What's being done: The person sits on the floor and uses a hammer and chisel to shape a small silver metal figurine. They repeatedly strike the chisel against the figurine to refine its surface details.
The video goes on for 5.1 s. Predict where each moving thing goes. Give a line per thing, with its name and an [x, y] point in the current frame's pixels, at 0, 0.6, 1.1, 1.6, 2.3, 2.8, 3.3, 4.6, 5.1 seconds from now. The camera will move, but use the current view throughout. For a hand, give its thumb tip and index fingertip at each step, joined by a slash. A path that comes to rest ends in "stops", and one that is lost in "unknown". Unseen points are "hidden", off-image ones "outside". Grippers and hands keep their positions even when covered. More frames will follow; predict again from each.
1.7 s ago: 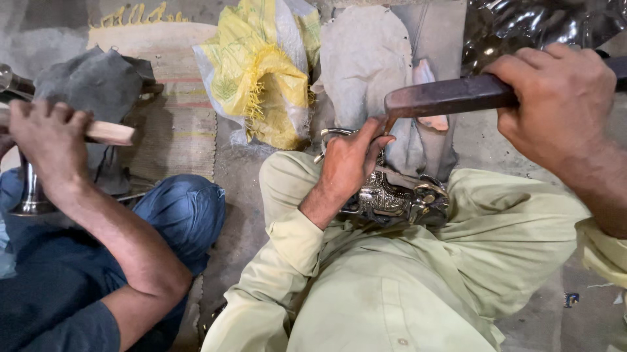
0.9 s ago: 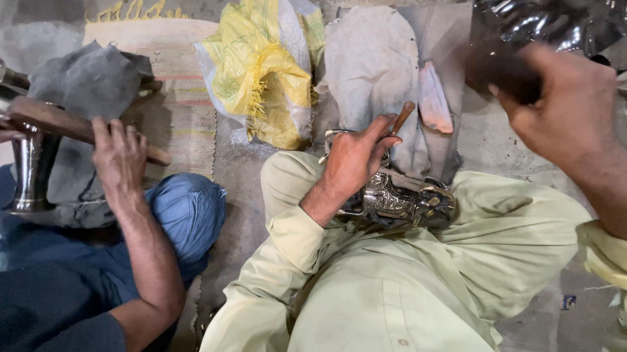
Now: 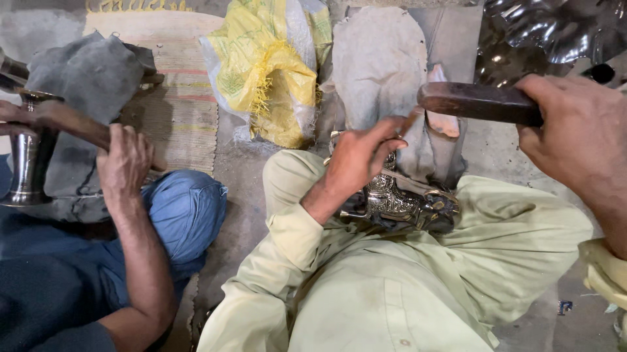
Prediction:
dark wooden mallet stick: [505, 105] [493, 175] [484, 151] [464, 93] [496, 71] [492, 46] [503, 76] [479, 78] [498, 62]
small rusty chisel: [405, 128] [360, 118] [378, 117] [374, 132] [385, 128] [390, 129] [395, 129] [386, 131] [392, 131]
left hand: [400, 140]/[399, 118] [374, 143]/[368, 118] [390, 136]/[375, 119] [390, 141]/[373, 130] [393, 141]/[380, 125] [397, 141]/[385, 124] [398, 143]/[390, 122] [395, 140]/[381, 125] [399, 140]/[386, 123]
right hand: [519, 118]/[524, 99] [481, 180]/[479, 168] [468, 179]/[466, 159] [458, 107]/[467, 82] [500, 90]/[501, 57] [506, 80]/[509, 52] [533, 81]/[523, 53] [509, 100]/[512, 71] [515, 83]/[522, 47]

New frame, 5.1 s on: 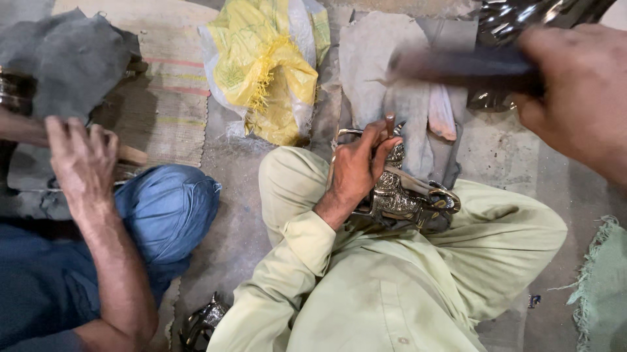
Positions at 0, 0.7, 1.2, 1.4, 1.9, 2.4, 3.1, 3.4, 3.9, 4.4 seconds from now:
dark wooden mallet stick: [495, 70] [496, 95] [497, 96] [497, 102] [500, 104] [521, 143] [490, 198] [484, 167] [506, 149] [511, 144]
small rusty chisel: [390, 131] [393, 133] [392, 135] [393, 136] [396, 136] [325, 118] [392, 122] [402, 132] [406, 140] [407, 141]
left hand: [396, 140]/[385, 123] [391, 143]/[389, 123] [389, 143]/[388, 125] [390, 145]/[387, 126] [392, 146]/[394, 126] [344, 134]/[333, 118] [389, 141]/[391, 119] [393, 148]/[402, 126] [391, 153]/[405, 134] [390, 153]/[406, 133]
right hand: [509, 90]/[518, 58] [522, 103]/[522, 78] [519, 103]/[523, 78] [527, 113]/[528, 89] [531, 116]/[536, 97] [486, 174]/[493, 163] [462, 211]/[468, 203] [466, 189]/[479, 178] [518, 162]/[521, 147] [514, 157]/[521, 140]

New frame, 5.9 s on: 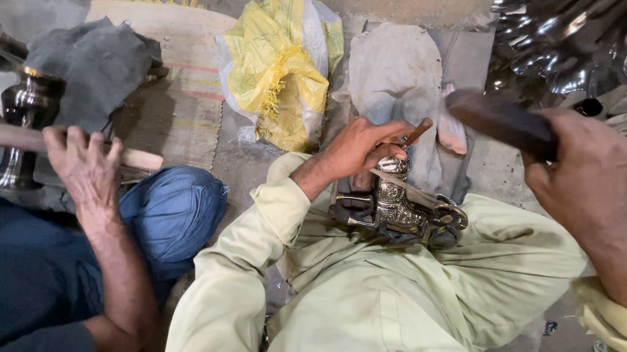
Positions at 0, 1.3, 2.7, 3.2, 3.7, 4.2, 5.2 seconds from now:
dark wooden mallet stick: [519, 129] [498, 109] [469, 68] [472, 73] [467, 64] [486, 70] [479, 63]
small rusty chisel: [413, 137] [401, 133] [379, 133] [380, 131] [381, 129] [372, 133] [387, 131]
left hand: [403, 155]/[412, 130] [398, 149]/[395, 128] [393, 145]/[377, 136] [396, 145]/[380, 135] [396, 146]/[382, 134] [392, 142]/[378, 135] [400, 146]/[385, 132]
right hand: [530, 148]/[538, 124] [517, 118]/[516, 93] [478, 81]/[472, 55] [497, 85]/[485, 54] [492, 73]/[475, 47] [496, 71]/[482, 55] [501, 87]/[481, 56]

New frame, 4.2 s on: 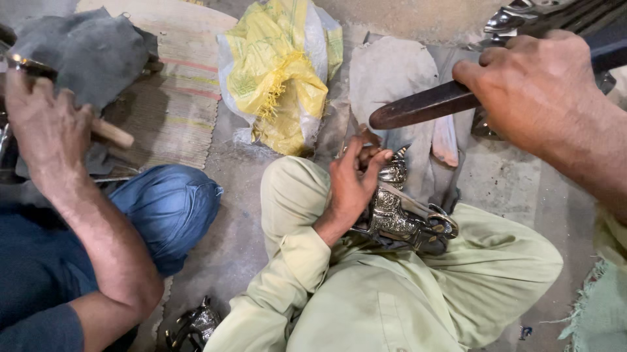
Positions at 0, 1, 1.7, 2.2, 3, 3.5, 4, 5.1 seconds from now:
dark wooden mallet stick: [480, 88] [474, 81] [496, 97] [495, 98] [492, 83] [483, 94] [506, 97] [499, 107]
small rusty chisel: [369, 141] [383, 139] [374, 142] [385, 141] [381, 139] [385, 143] [382, 145] [370, 144]
right hand: [489, 90]/[476, 74] [493, 105]/[476, 75] [501, 110]/[483, 81] [507, 112]/[492, 84] [498, 110]/[491, 75] [482, 109]/[485, 80] [489, 109]/[486, 89] [490, 128]/[479, 99]

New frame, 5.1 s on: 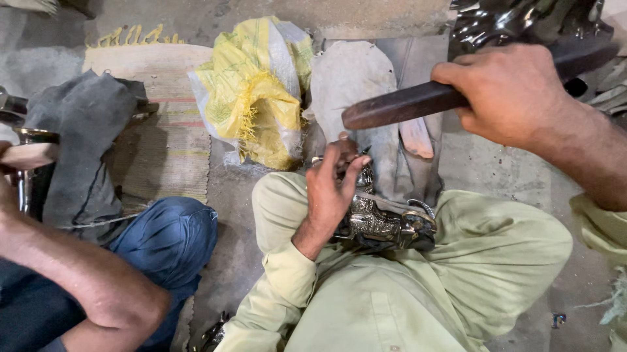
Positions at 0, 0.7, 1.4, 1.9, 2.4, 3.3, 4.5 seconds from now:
dark wooden mallet stick: [470, 88] [447, 82] [444, 75] [464, 107] [456, 145] [468, 117] [468, 119]
small rusty chisel: [347, 149] [354, 145] [357, 144] [326, 144] [350, 153] [366, 158] [375, 158]
left hand: [366, 157]/[351, 150] [366, 158]/[349, 156] [368, 158]/[353, 150] [345, 158]/[334, 150] [364, 168]/[352, 155] [374, 164]/[361, 152] [376, 169]/[371, 151]
right hand: [466, 111]/[448, 84] [449, 98]/[438, 83] [443, 92]/[439, 65] [465, 121]/[455, 99] [445, 166]/[457, 147] [482, 122]/[467, 103] [499, 128]/[488, 108]

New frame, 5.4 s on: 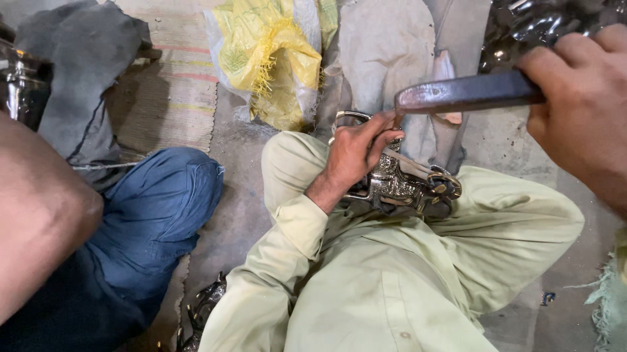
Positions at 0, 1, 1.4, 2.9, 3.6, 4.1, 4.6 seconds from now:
dark wooden mallet stick: [505, 89] [511, 98] [508, 91] [522, 101] [520, 110] [526, 105] [511, 110]
small rusty chisel: [396, 123] [394, 129] [397, 126] [403, 117] [401, 120] [417, 120] [419, 117]
left hand: [394, 134]/[392, 112] [393, 137]/[393, 120] [395, 137]/[393, 118] [398, 133]/[397, 113] [401, 133]/[397, 115] [407, 138]/[410, 116] [410, 136]/[412, 113]
right hand: [544, 99]/[535, 81] [525, 101]/[521, 86] [532, 92]/[519, 74] [529, 108]/[531, 92] [524, 117]/[527, 101] [509, 127]/[526, 108] [515, 130]/[516, 105]

